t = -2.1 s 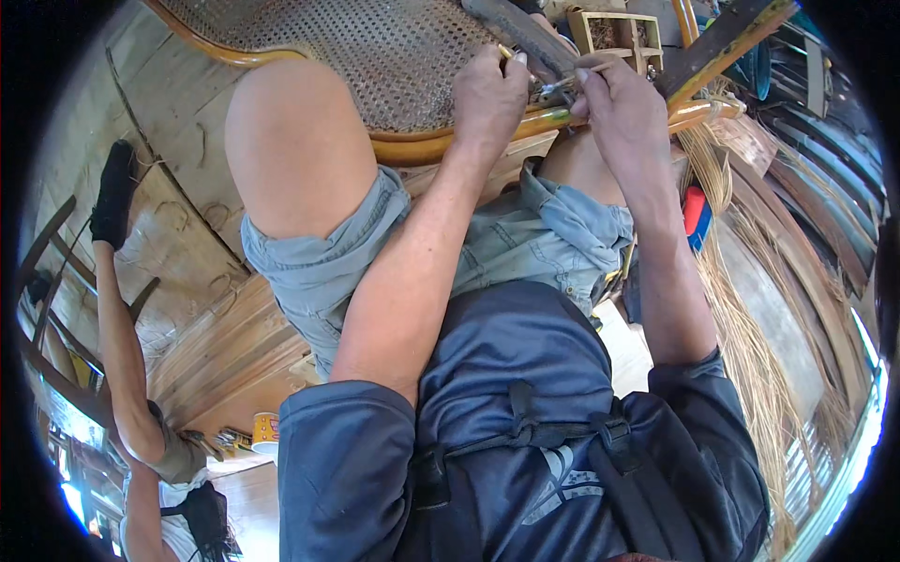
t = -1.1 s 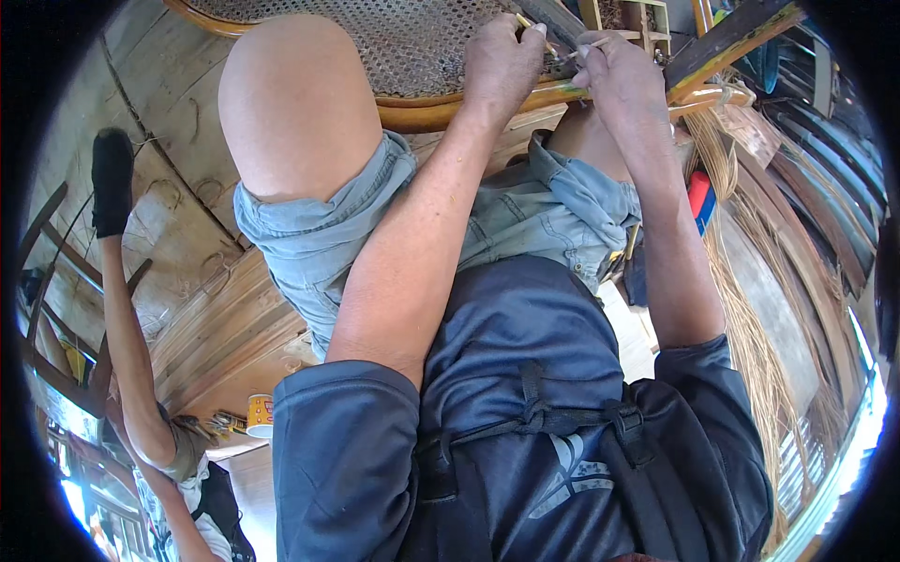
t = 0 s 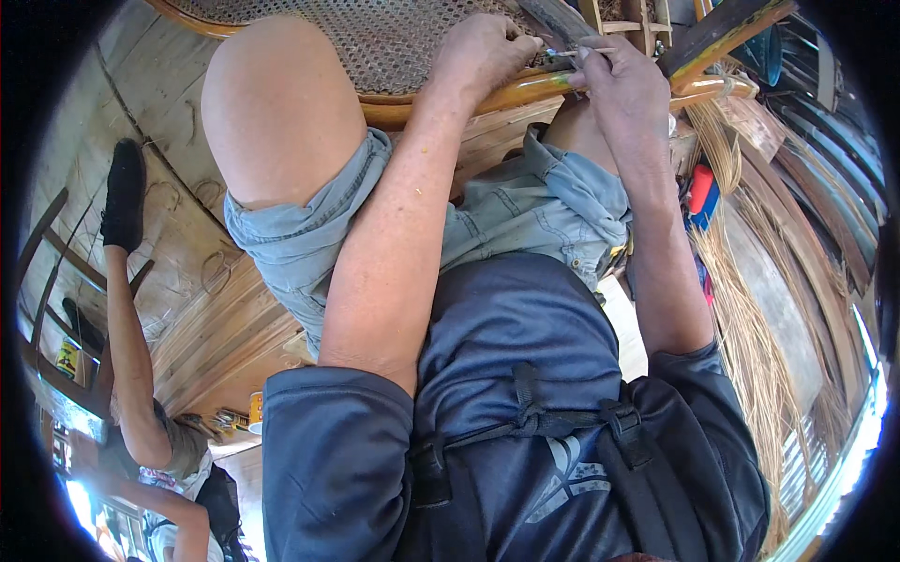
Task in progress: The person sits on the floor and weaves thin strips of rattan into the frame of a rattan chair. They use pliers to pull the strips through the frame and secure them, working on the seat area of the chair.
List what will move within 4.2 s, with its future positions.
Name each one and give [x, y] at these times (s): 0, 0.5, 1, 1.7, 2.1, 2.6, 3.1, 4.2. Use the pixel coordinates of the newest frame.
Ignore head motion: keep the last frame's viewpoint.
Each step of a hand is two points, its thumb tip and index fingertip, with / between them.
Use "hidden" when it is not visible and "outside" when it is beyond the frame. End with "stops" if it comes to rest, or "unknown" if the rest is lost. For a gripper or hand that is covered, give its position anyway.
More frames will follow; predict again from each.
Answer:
long thin rattan stick with white glue tip: [584, 52] [636, 60] [694, 99] [722, 125] [733, 130] [729, 119] [666, 61] [696, 91]
short yellow rattan stick: [532, 45] [521, 44] [519, 39] [513, 56] [520, 51] [517, 50] hidden hidden
left hand: [532, 47]/[515, 45] [521, 45]/[504, 43] [512, 37]/[501, 36] [521, 51]/[503, 51] [520, 46]/[507, 39] [519, 49]/[505, 51] [537, 49]/[524, 37] [550, 42]/[539, 42]
right hand: [591, 52]/[586, 48] [648, 66]/[643, 54] [714, 115]/[708, 95] [747, 153]/[738, 125] [761, 167]/[752, 132] [762, 158]/[752, 123] [726, 113]/[701, 87] [727, 126]/[708, 99]

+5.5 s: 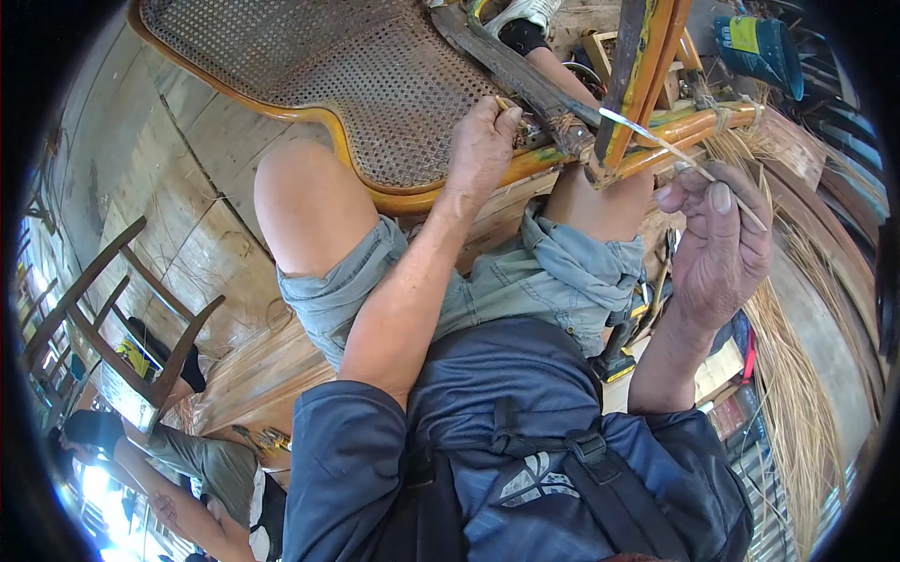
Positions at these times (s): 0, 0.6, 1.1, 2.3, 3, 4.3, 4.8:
long thin rattan stick with white glue tip: [689, 160] [694, 158] [777, 199] [697, 200] [746, 220] [564, 132] [564, 133]
short yellow rattan stick: [508, 110] [516, 106] [524, 108] [495, 103] [496, 100] [526, 101] [520, 101]
left hand: [516, 112]/[511, 117] [528, 109]/[520, 111] [535, 113]/[526, 115] [495, 98]/[498, 108] [497, 95]/[499, 108] [531, 104]/[529, 108] [527, 100]/[522, 105]
right hand: [725, 193]/[717, 159] [738, 199]/[726, 161] [805, 258]/[800, 223] [701, 202]/[698, 197] [762, 246]/[758, 234] [568, 136]/[568, 125] [568, 138]/[567, 125]

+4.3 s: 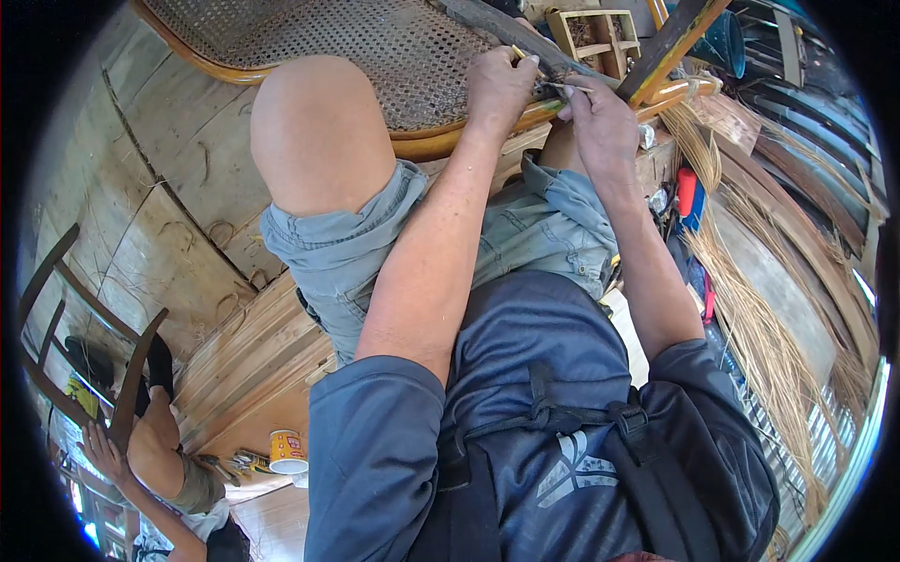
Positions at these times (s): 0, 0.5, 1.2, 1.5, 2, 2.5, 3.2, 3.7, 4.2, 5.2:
long thin rattan stick with white glue tip: [570, 87] [572, 87] [563, 103] [573, 102] [609, 95] [796, 154] [804, 175] [802, 174] [733, 177] [652, 166]
right hand: [576, 90]/[572, 82] [577, 91]/[573, 81] [570, 112]/[565, 100] [576, 111]/[572, 96] [619, 112]/[614, 92] [807, 218]/[802, 179] [808, 231]/[804, 204] [806, 228]/[800, 201] [736, 184]/[731, 179] [673, 171]/[667, 167]

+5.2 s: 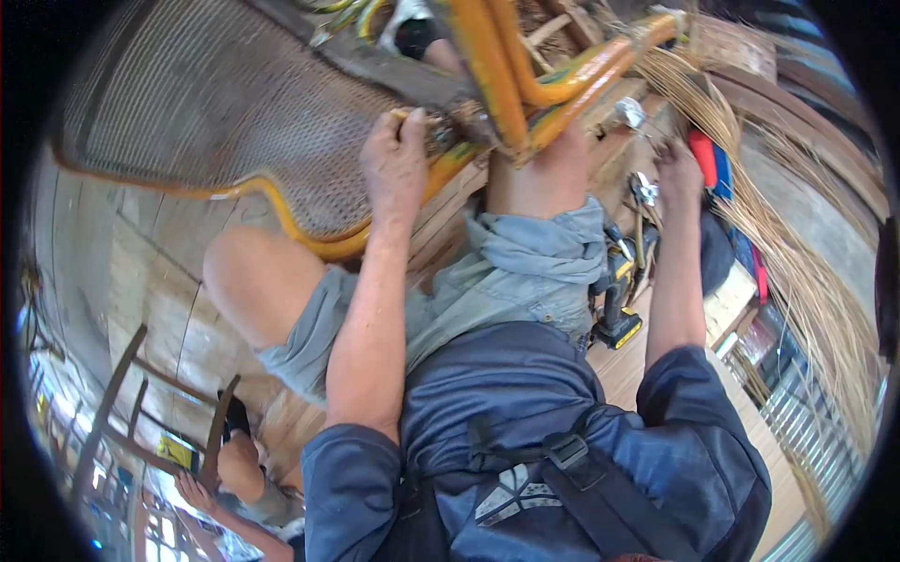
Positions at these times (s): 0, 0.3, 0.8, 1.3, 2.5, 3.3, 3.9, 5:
long thin rattan stick with white glue tip: [651, 140] [702, 152] [462, 124] [469, 119] [473, 107] [462, 111] [458, 115] [542, 176]
short yellow rattan stick: [411, 115] [402, 112] [412, 106] [412, 103] [420, 97] [445, 102] [410, 106] [428, 128]
left hand: [419, 116]/[418, 123] [398, 109]/[406, 117] [404, 101]/[413, 112] [415, 104]/[421, 109] [427, 100]/[434, 106] [451, 106]/[443, 110] [408, 103]/[410, 109] [436, 129]/[430, 135]
right hand: [676, 139]/[669, 137] [741, 185]/[727, 160] [469, 128]/[467, 113] [471, 123]/[472, 115] [466, 111]/[481, 107] [456, 108]/[467, 101] [454, 108]/[465, 102] [563, 186]/[564, 168]

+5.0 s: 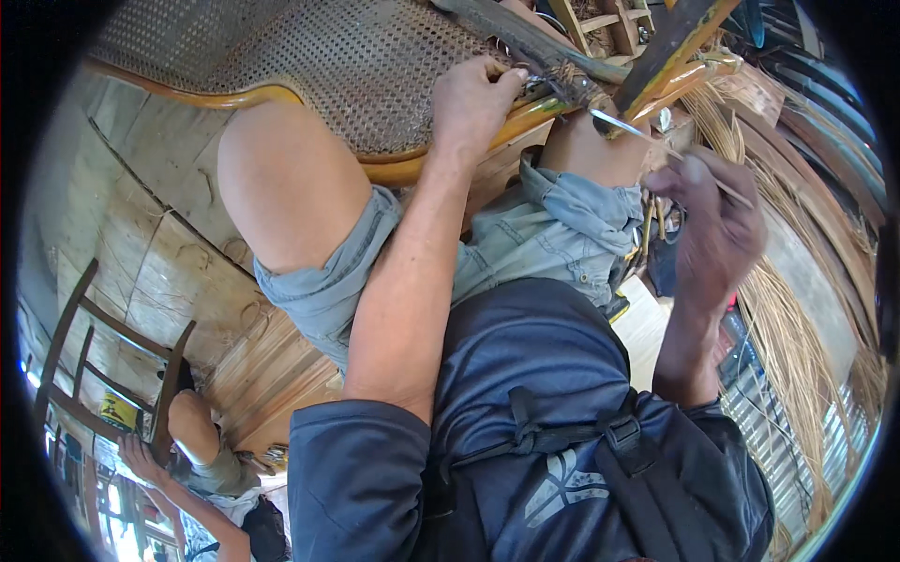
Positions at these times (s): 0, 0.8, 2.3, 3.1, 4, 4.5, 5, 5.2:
long thin rattan stick with white glue tip: [672, 152] [772, 176] [684, 136] [664, 145] [571, 83] stops
short yellow rattan stick: [510, 73] [512, 75] [491, 67] [486, 65] [500, 51] [505, 49] [524, 64] [513, 62]
left hand: [523, 76]/[506, 80] [519, 81]/[507, 77] [503, 71]/[494, 73] [490, 62]/[487, 73] [504, 48]/[492, 58] [510, 46]/[500, 53] [532, 66]/[517, 73] [525, 62]/[512, 72]
right hand: [693, 166]/[688, 153] [788, 202]/[780, 186] [689, 139]/[688, 138] [676, 154]/[673, 152] [579, 89]/[578, 76] [567, 84]/[566, 74] [569, 87]/[568, 80] [564, 81]/[565, 75]

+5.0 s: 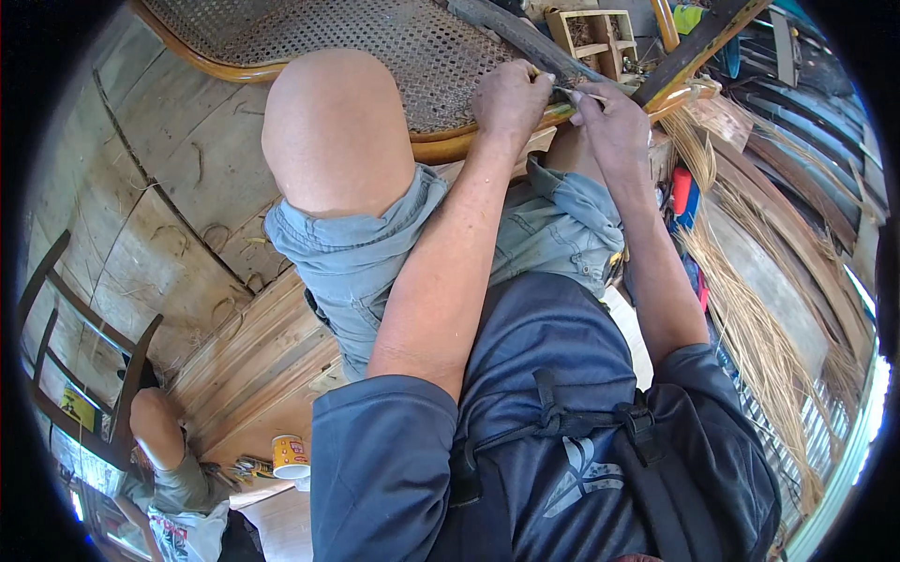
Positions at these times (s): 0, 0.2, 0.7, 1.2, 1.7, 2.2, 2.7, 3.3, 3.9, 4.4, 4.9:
long thin rattan stick with white glue tip: [579, 93] [578, 90] [575, 88] [577, 94] [593, 91] [635, 84] [662, 91] [664, 91] [667, 90] [677, 93] [774, 182]
short yellow rattan stick: [540, 74] [530, 71] [528, 67] [537, 73] [534, 68] [539, 76] [535, 69] [534, 77] [536, 75] [523, 78] [512, 68]
left hand: [549, 76]/[531, 82] [543, 72]/[527, 80] [538, 68]/[527, 76] [545, 73]/[529, 80] [543, 70]/[528, 78] [546, 82]/[530, 86] [547, 74]/[532, 76] [547, 81]/[533, 82] [545, 82]/[532, 83] [533, 82]/[520, 78] [518, 64]/[503, 72]
right hand: [581, 96]/[579, 91] [579, 91]/[577, 87] [581, 89]/[580, 86] [582, 101]/[580, 90] [598, 97]/[592, 87] [647, 97]/[642, 82] [672, 104]/[668, 87] [676, 103]/[670, 85] [677, 100]/[672, 85] [682, 101]/[677, 85] [787, 213]/[785, 192]

